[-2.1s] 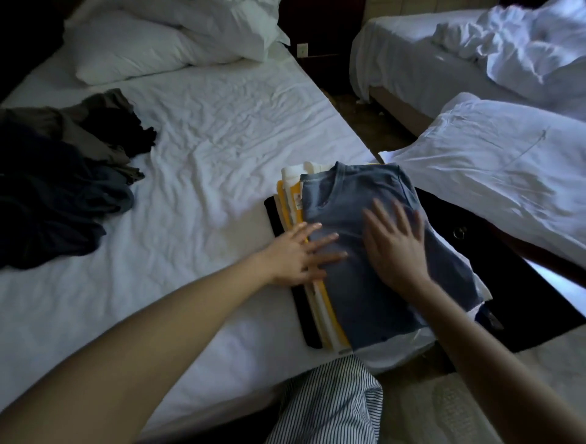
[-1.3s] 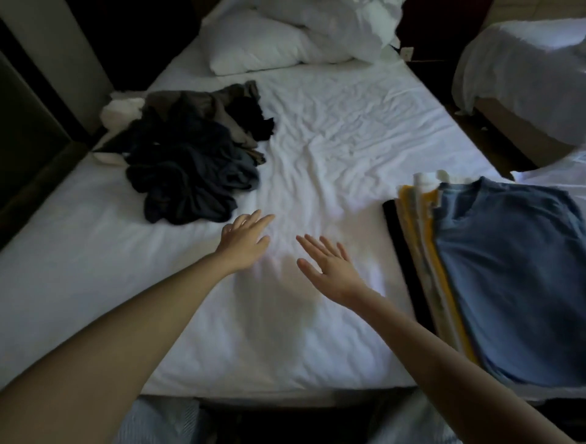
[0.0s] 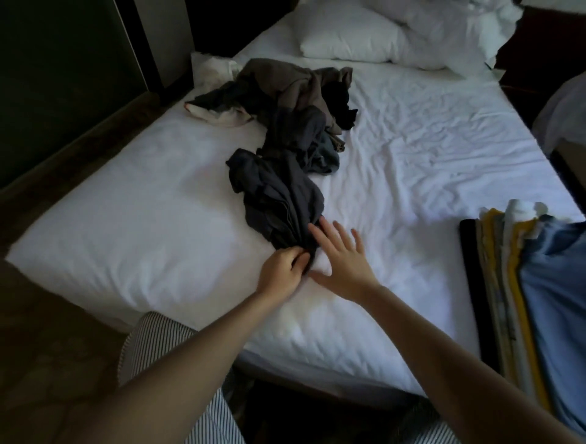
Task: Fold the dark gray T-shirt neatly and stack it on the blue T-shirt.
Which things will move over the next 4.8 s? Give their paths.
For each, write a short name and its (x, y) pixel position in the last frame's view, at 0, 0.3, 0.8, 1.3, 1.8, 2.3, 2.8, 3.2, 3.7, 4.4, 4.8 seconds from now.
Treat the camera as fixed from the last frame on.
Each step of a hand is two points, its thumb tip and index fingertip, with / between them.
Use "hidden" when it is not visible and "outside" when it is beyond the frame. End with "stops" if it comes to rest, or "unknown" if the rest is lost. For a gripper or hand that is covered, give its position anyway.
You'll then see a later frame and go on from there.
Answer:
dark gray T-shirt: (277, 200) (286, 214) (359, 237) (394, 187) (366, 218) (330, 220) (383, 50) (338, 245) (332, 258) (333, 224) (335, 234)
left hand: (304, 252)/(301, 259) (306, 274)/(295, 257) (297, 223)/(301, 217) (369, 120)/(367, 126) (276, 159)/(281, 151) (252, 152)/(245, 145) outside (220, 276)/(228, 276) (190, 285)/(195, 281) (251, 144)/(244, 139) (227, 208)/(209, 188)
right hand: (310, 269)/(312, 223) (328, 279)/(334, 273) (414, 252)/(420, 254) (558, 116)/(552, 136) (488, 207)/(513, 211) (471, 204)/(475, 208) outside (417, 326)/(419, 313) (447, 351)/(454, 328) (472, 194)/(473, 205) (434, 259)/(449, 244)

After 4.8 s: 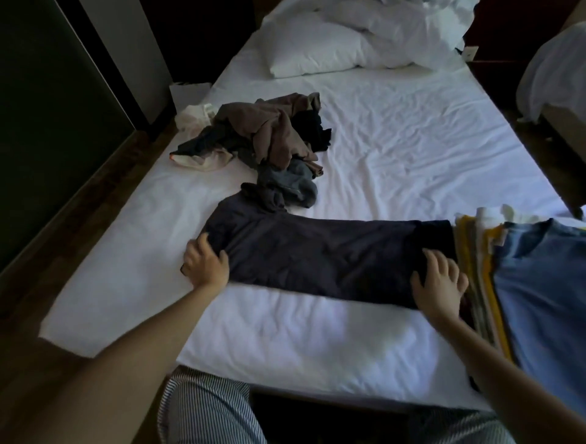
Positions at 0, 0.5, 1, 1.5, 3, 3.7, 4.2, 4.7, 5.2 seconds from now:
dark gray T-shirt: (325, 256) (323, 255) (313, 274) (309, 282) (295, 280) (301, 279) stops
left hand: (221, 254)/(202, 238) (197, 261)/(193, 266) (165, 283)/(162, 278) (179, 289)/(170, 292) (239, 238)/(241, 216) (251, 230)/(261, 208) (229, 196)/(234, 195) (228, 267)/(237, 263) (238, 196)/(241, 203)
right hand: (415, 273)/(428, 255) (445, 291)/(459, 300) (453, 312)/(467, 306) (457, 339)/(485, 327) (274, 202)/(276, 208) (281, 200)/(281, 197) (268, 219)/(267, 206) (256, 242)/(256, 244) (274, 178)/(264, 200)

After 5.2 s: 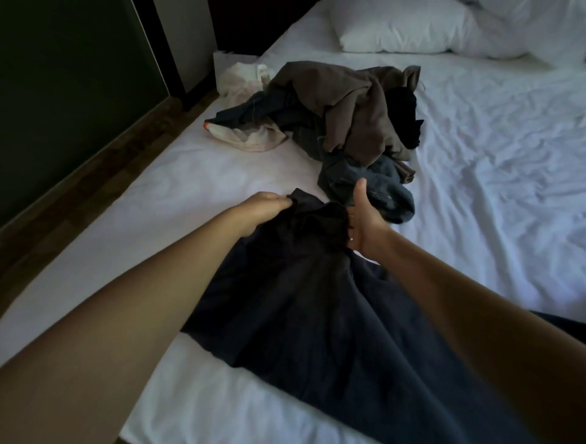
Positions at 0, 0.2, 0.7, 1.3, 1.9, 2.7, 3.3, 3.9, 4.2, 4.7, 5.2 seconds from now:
dark gray T-shirt: (366, 334) (366, 339) (366, 338) (369, 338) (412, 349) (403, 372) (398, 361) (390, 355) (381, 351) (374, 354) (371, 360)
left hand: (292, 196)/(293, 205) (303, 206)/(302, 194) (285, 197)/(291, 190) (298, 183)/(302, 166) (215, 271)/(198, 250) (184, 304)/(168, 302) (212, 318)/(210, 309) (176, 326)/(182, 303) (171, 290)/(153, 285) (286, 220)/(269, 214) (284, 206)/(290, 209)
right hand: (351, 179)/(326, 207) (324, 225)/(338, 206) (328, 225)/(335, 233) (347, 218)/(357, 215) (324, 304)/(327, 283) (324, 377)/(320, 321) (467, 342)/(469, 308) (435, 378)/(420, 346) (362, 309)/(352, 284) (320, 234)/(343, 225) (324, 219)/(328, 215)

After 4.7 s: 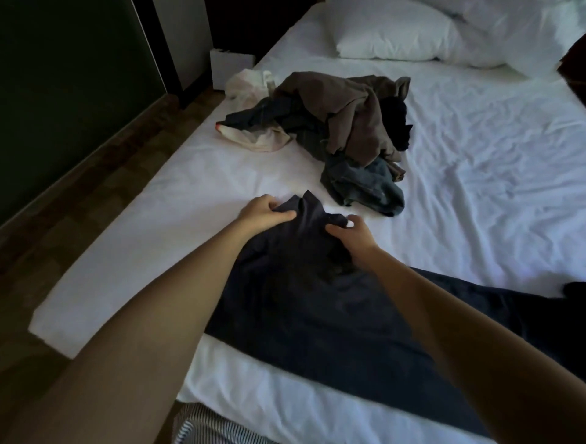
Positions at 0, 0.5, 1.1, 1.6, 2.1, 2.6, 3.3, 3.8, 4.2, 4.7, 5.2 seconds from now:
dark gray T-shirt: (371, 325) (368, 329) (382, 342) (386, 335) (393, 339) (394, 337) (405, 341) (465, 368) (460, 352) (457, 354) (495, 368)
left hand: (296, 212)/(279, 207) (294, 201)/(298, 203) (229, 259)/(241, 267) (264, 264)/(268, 254) (265, 264)/(243, 247) (294, 286)/(287, 254) (245, 272)/(241, 263) (356, 306)/(365, 305) (413, 318)/(372, 278) (351, 277)/(352, 264) (483, 270)/(485, 261)
right hand: (325, 225)/(344, 218) (328, 212)/(332, 209) (320, 295)/(324, 297) (317, 253)/(317, 262) (316, 293)/(316, 275) (311, 323)/(303, 279) (287, 293)/(290, 270) (365, 313)/(349, 300) (379, 390)/(368, 339) (380, 384)/(377, 327) (543, 399)/(529, 346)

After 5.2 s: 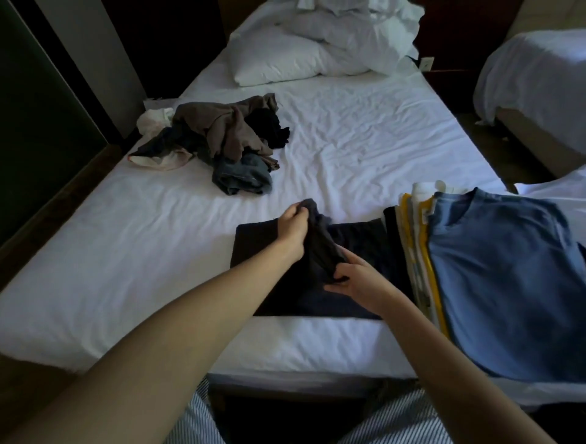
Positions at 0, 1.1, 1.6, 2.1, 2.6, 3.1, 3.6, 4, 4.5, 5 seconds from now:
dark gray T-shirt: (316, 270) (324, 272) (323, 272) (323, 271) (322, 272) (320, 270) (318, 272) (317, 273) (307, 299) (315, 289)
left hand: (304, 210)/(309, 204) (278, 254)/(284, 241) (279, 256)/(284, 243) (278, 300)/(285, 268) (324, 256)/(329, 240) (305, 255)/(304, 236) (258, 266)/(254, 252) (263, 264)/(266, 266) (249, 276)/(255, 278) (262, 250)/(269, 243)
right hand: (333, 275)/(320, 245) (383, 246)/(380, 236) (380, 238)/(384, 253) (409, 302)/(408, 275) (332, 266)/(335, 244) (336, 271)/(345, 246) (379, 265)/(397, 252) (370, 267)/(376, 275) (368, 314)/(377, 312) (364, 289)/(366, 280)

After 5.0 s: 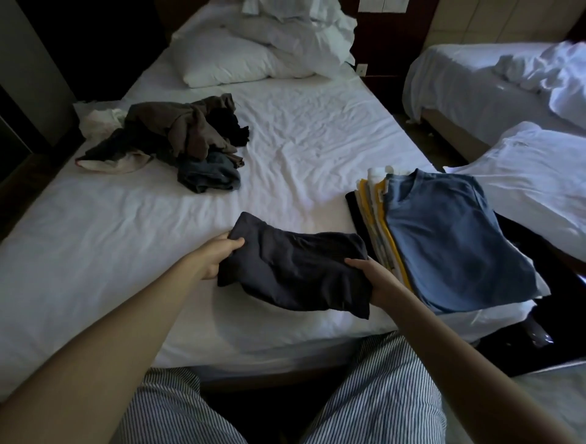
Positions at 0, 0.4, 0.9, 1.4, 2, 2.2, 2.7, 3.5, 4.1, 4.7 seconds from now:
dark gray T-shirt: (298, 268) (361, 224) (451, 245) (451, 246) (438, 246) (444, 249) (438, 256) (446, 241) (449, 243) (436, 255)
left hand: (244, 239)/(249, 233) (314, 158)/(320, 153) (425, 177)/(428, 152) (391, 213)/(395, 180) (388, 170)/(387, 171) (387, 184)/(383, 176) (452, 206)/(458, 188) (432, 283)/(436, 289) (394, 203)/(393, 187) (467, 211)/(468, 197)
right hand: (341, 260)/(341, 254) (419, 243)/(425, 215) (478, 276)/(480, 268) (504, 272)/(512, 261) (448, 232)/(446, 218) (453, 230)/(450, 210) (449, 232)/(450, 218) (457, 230)/(470, 213) (408, 282)/(407, 263) (474, 242)/(479, 230)

